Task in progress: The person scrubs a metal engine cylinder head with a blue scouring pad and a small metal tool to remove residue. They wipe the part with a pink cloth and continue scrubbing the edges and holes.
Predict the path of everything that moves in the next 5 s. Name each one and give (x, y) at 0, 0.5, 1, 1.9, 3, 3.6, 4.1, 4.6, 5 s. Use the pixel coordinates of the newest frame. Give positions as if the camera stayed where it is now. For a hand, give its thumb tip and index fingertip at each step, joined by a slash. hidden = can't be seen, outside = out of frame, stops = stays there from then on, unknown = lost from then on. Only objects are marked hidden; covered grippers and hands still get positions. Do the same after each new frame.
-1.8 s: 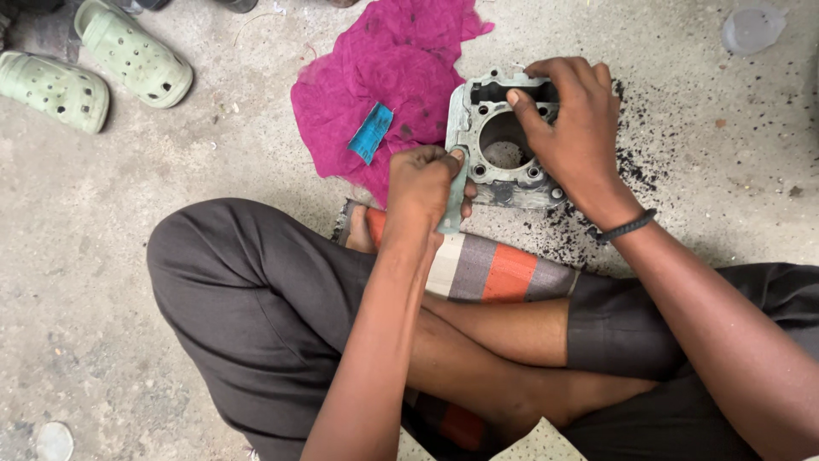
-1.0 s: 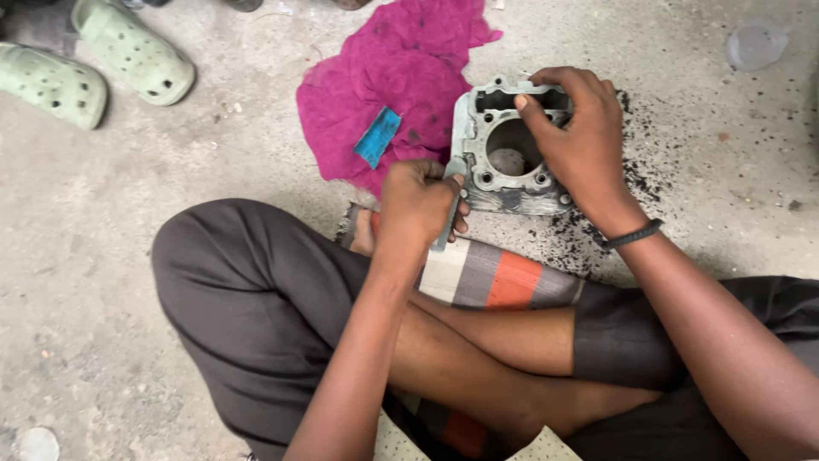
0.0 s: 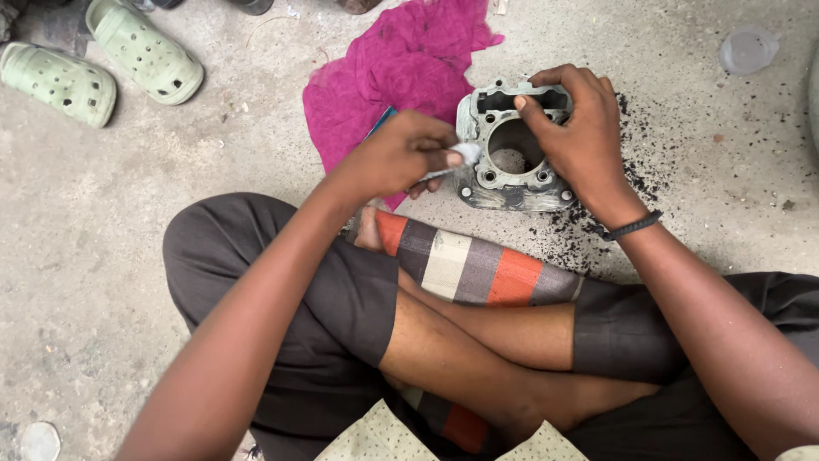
metal engine cylinder head: (517, 146) (509, 150) (511, 149) (487, 158) (490, 139) stops
small flat metal scraper: (448, 164) (454, 161) (459, 159) hidden (379, 78) (368, 72) (389, 67) hidden hidden
blue scouring pad: (381, 122) (381, 122) (381, 122) (381, 122) (381, 122) (381, 122) (386, 99) (391, 78) (389, 55)
pink cloth: (392, 87) (392, 87) (392, 87) (392, 87) (406, 91) (414, 100) (397, 115) (405, 89) (405, 89)
left hand: (459, 160)/(459, 166) (459, 179)/(451, 178) (454, 161)/(451, 159) (437, 191)/(448, 176) (363, 90)/(372, 64) (347, 81)/(345, 72) (368, 76)/(381, 78) (339, 62)/(307, 30) (349, 28)/(337, 32)
right hand: (519, 104)/(538, 89) (515, 108)/(533, 91) (518, 104)/(535, 93) (513, 112)/(528, 97) (516, 98)/(524, 79) (425, 58)/(420, 50) (400, 55)/(402, 38) (395, 93)/(404, 58) (407, 47)/(399, 32)

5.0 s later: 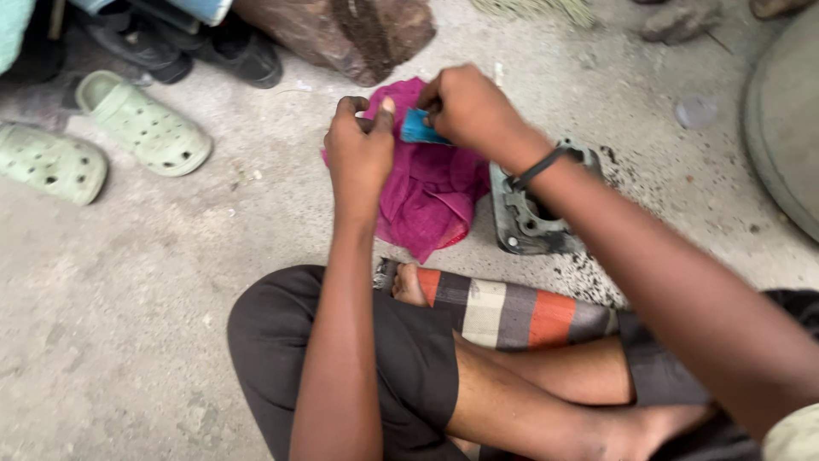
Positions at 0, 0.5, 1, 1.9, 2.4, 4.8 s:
metal engine cylinder head: (545, 201) (545, 201) (545, 201) (554, 183) (554, 185) (536, 200)
blue scouring pad: (424, 127) (482, 165) (473, 198) (485, 193) (487, 213) (473, 202)
left hand: (388, 104)/(369, 107) (464, 117)/(467, 133) (480, 186)/(473, 174) (483, 185)/(480, 179) (488, 207)/(479, 204) (475, 202)/(476, 187)
right hand: (432, 119)/(423, 108) (478, 152)/(461, 113) (566, 134)/(576, 115) (528, 169)/(545, 133) (534, 167)/(546, 129) unknown

